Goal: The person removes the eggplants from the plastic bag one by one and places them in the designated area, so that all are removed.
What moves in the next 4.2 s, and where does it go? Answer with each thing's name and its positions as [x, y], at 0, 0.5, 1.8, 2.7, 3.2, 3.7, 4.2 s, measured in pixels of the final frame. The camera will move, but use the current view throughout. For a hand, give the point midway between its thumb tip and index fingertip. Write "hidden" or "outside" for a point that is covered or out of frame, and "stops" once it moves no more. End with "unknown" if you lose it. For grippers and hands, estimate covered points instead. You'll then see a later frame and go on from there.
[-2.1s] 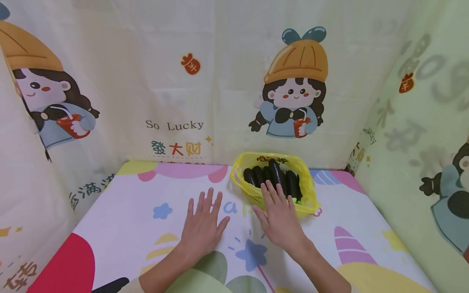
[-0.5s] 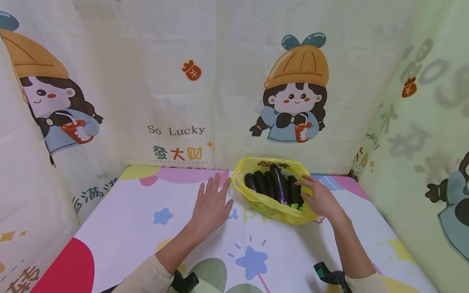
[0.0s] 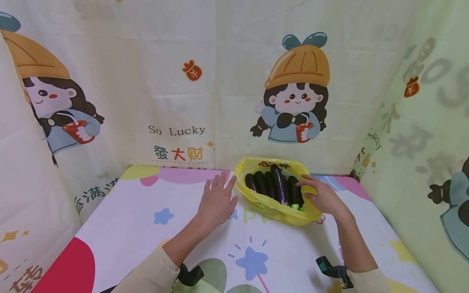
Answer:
left hand: [235, 189] [246, 184] [260, 177] [268, 172] [276, 178] [283, 181] [285, 182]

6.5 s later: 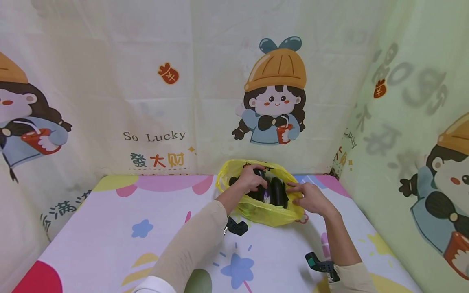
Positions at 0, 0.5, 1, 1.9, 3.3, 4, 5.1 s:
purple eggplant with pale stem: [263, 185] [265, 184] [266, 185] [251, 192] [210, 194] [200, 201] [200, 204]
left hand: [267, 179] [264, 175] [267, 176] [255, 183] [213, 185] [203, 196] [203, 198]

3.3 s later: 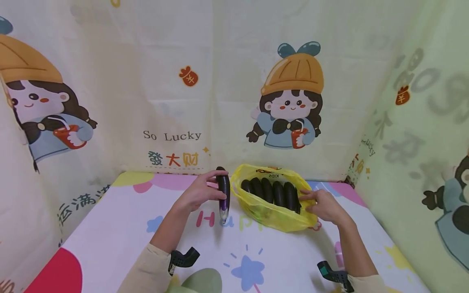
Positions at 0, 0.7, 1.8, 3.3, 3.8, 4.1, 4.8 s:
purple eggplant with pale stem: [224, 194] [213, 201] stops
left hand: [226, 186] [216, 196] stops

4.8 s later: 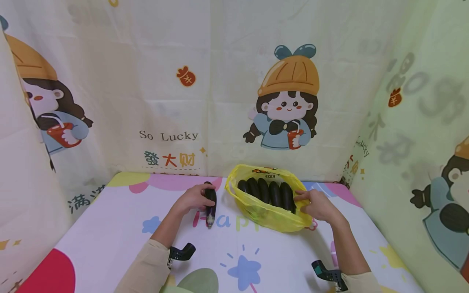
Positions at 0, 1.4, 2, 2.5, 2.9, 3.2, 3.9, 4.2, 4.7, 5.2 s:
left hand: [213, 198] [217, 179] [257, 174] [264, 181] [257, 186] [252, 190] stops

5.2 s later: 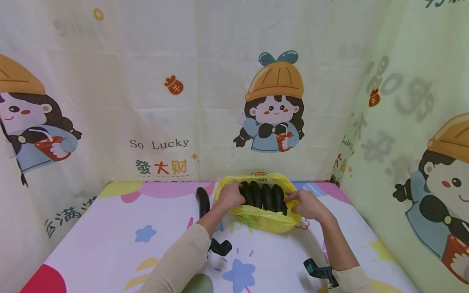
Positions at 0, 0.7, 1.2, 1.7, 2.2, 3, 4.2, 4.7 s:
dark eggplant with green stem: [239, 192] [240, 191] [244, 190] [244, 191] [247, 189] [241, 191] [200, 196] [191, 199]
left hand: [242, 195] [242, 189] [244, 186] [245, 184] [248, 181] [243, 185] [201, 189] [192, 192]

